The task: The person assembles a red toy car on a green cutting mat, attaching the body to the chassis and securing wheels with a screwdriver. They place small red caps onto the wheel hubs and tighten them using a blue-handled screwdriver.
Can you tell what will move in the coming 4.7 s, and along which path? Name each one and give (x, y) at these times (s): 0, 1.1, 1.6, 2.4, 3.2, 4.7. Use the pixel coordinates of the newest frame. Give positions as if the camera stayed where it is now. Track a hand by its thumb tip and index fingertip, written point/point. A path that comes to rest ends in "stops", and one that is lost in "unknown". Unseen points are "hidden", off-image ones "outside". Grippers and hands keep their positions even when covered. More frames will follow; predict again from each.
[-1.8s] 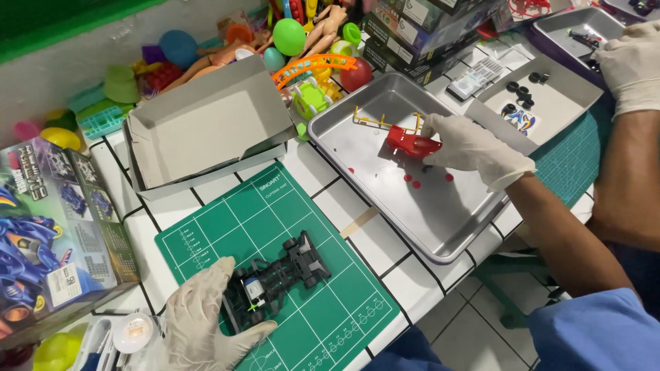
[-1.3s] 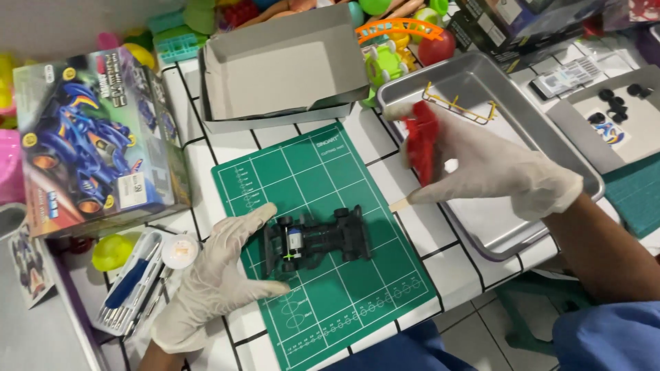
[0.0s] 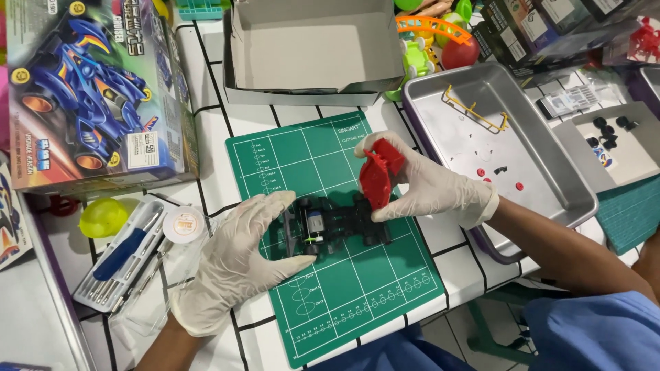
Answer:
red toy car body shell: (378, 175) (355, 210) (368, 182) (402, 242) (436, 219) (381, 215)
black toy car chassis: (333, 224) (333, 224) (333, 224) (333, 224) (364, 221) (374, 227)
left hand: (317, 259)/(290, 200) (340, 255)/(318, 182) (353, 219)/(344, 196) (365, 306)/(376, 211) (402, 295)/(337, 229) (351, 253)/(340, 176)
right hand: (372, 225)/(357, 151) (377, 248)/(330, 157) (416, 215)/(410, 191) (422, 264)/(435, 241) (447, 254)/(458, 228) (411, 233)/(400, 201)

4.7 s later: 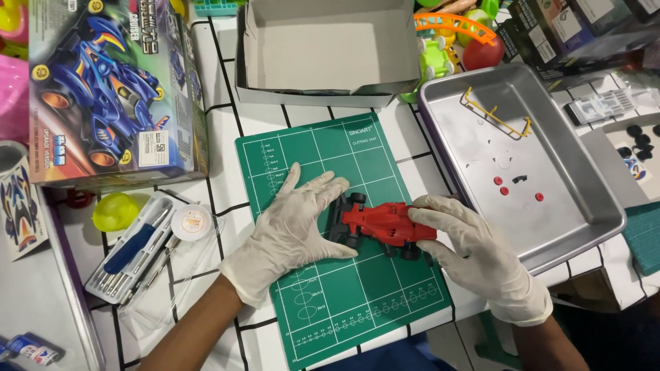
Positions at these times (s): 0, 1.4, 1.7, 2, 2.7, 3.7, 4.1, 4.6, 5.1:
black toy car chassis: (379, 235) (371, 236) (373, 236) (373, 238) (379, 236) (377, 238) (376, 238) (374, 239) (351, 236)
left hand: (355, 261)/(348, 181) (356, 262)/(344, 181) (356, 261)/(344, 181) (356, 261)/(343, 181) (358, 263)/(342, 182) (356, 263)/(341, 185) (360, 261)/(341, 185) (360, 264)/(343, 185) (359, 261)/(362, 205)
right hand: (418, 244)/(408, 211) (408, 244)/(401, 216) (411, 245)/(404, 215) (414, 249)/(403, 221) (422, 246)/(409, 226) (423, 243)/(404, 226) (421, 248)/(403, 226) (406, 251)/(400, 221) (395, 249)/(383, 214)

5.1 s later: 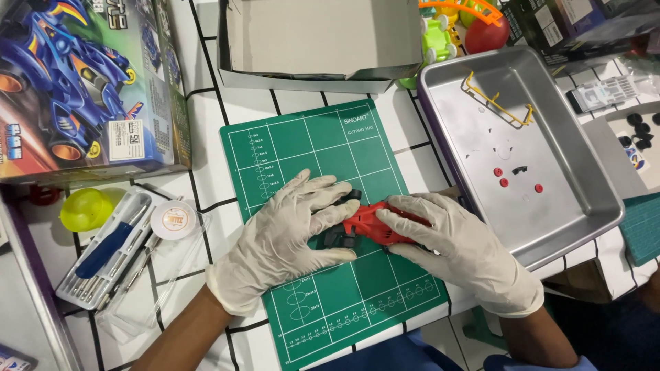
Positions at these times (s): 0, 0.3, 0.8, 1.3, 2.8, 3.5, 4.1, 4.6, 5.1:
red toy car body shell: (372, 223) (388, 222) (399, 223) (387, 223) (429, 247) (407, 260) (397, 238) (388, 245) (397, 234)
black toy car chassis: (346, 234) (384, 240) (401, 243) (385, 240) (448, 260) (434, 273) (418, 242) (410, 246) (420, 236)
left hand: (355, 260)/(359, 201) (356, 253)/(359, 205) (377, 247)/(391, 206) (336, 230)/(348, 200) (424, 297)/(433, 218) (393, 311)/(408, 236) (380, 248)/(401, 202) (365, 247)/(393, 210) (393, 256)/(388, 198)
right hand: (392, 246)/(380, 211) (453, 225)/(446, 198) (426, 250)/(430, 220) (421, 246)/(419, 223) (432, 303)/(474, 217) (430, 310)/(462, 247) (525, 235)/(549, 204) (523, 180)/(532, 179) (517, 176)/(520, 166)

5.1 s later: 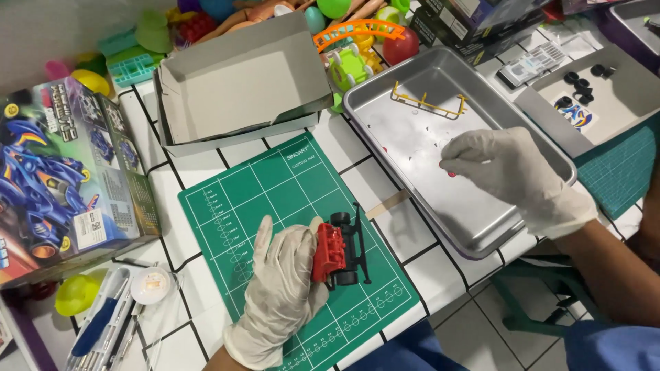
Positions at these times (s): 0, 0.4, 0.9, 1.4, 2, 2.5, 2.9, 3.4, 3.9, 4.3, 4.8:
red toy car body shell: (329, 251) (334, 255) (337, 256) (336, 255) (333, 261) (331, 258) (310, 234) (294, 242) (315, 245) stops
black toy car chassis: (351, 248) (357, 259) (359, 267) (358, 266) (352, 274) (352, 270) (327, 243) (305, 256) (314, 253) (316, 247) (316, 246)
left hand: (330, 272)/(312, 221) (329, 273)/(319, 224) (331, 272)/(325, 226) (326, 278)/(319, 227) (324, 267)/(313, 229) (325, 265)/(309, 225) (314, 263)/(283, 202) (277, 305)/(261, 216) (321, 322)/(297, 249) (333, 300)/(323, 269) (329, 294)/(319, 273)
right hand: (446, 168)/(444, 158) (375, 236)/(342, 232) (359, 244)/(352, 247) (347, 247)/(343, 244) (352, 263)/(342, 245) (350, 251)/(349, 243) (384, 270)/(360, 230) (376, 287)/(366, 269) (350, 300)/(336, 235) (346, 294)/(329, 272) (347, 286)/(327, 272)

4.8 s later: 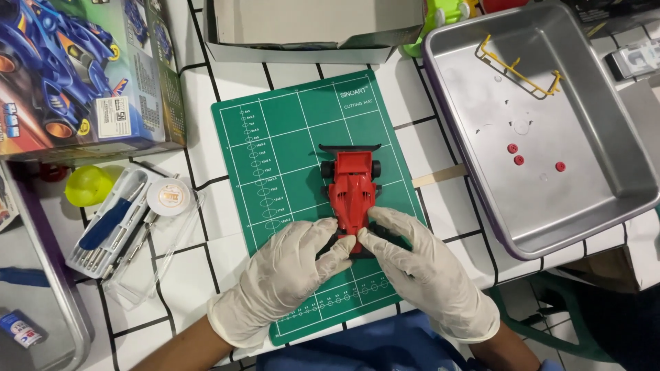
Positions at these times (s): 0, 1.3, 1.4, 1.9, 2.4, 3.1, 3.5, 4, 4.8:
small round red cap: (560, 166) (560, 166) (560, 166) (560, 166) (560, 166) hidden hidden hidden (447, 256)
left hand: (352, 256)/(353, 233) (347, 258)/(346, 226) (350, 260)/(345, 226) (352, 260)/(344, 223) (328, 228)/(311, 196) (354, 191)/(357, 136) (381, 272)/(383, 228) (376, 267)/(371, 222) (379, 260)/(387, 223)
right hand: (375, 252)/(363, 234) (353, 246)/(360, 226) (353, 248)/(362, 226) (364, 253)/(372, 222) (615, 186)/(606, 150) (571, 166)/(559, 158) (443, 272)/(445, 256) (436, 261)/(444, 249) (449, 262)/(458, 244)

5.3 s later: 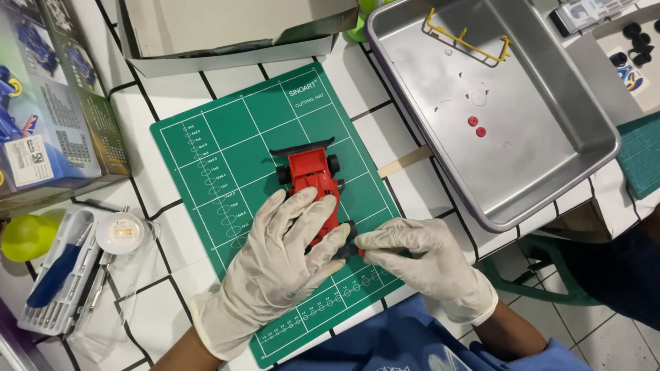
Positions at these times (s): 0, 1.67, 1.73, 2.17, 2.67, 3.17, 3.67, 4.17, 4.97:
left hand: (349, 256)/(349, 224) (331, 297)/(311, 263) (338, 293)/(324, 256) (358, 260)/(358, 230) (344, 245)/(343, 212) (343, 292)/(315, 176) (342, 285)/(317, 178) (344, 296)/(316, 180) (336, 296)/(315, 182)
right hand: (367, 261)/(363, 241) (502, 88)/(488, 80) (502, 91)/(492, 78) (408, 255)/(401, 234) (369, 251)/(368, 238) (361, 253)/(361, 240) (356, 258)/(352, 245) (362, 252)/(355, 246) (370, 253)/(357, 249)

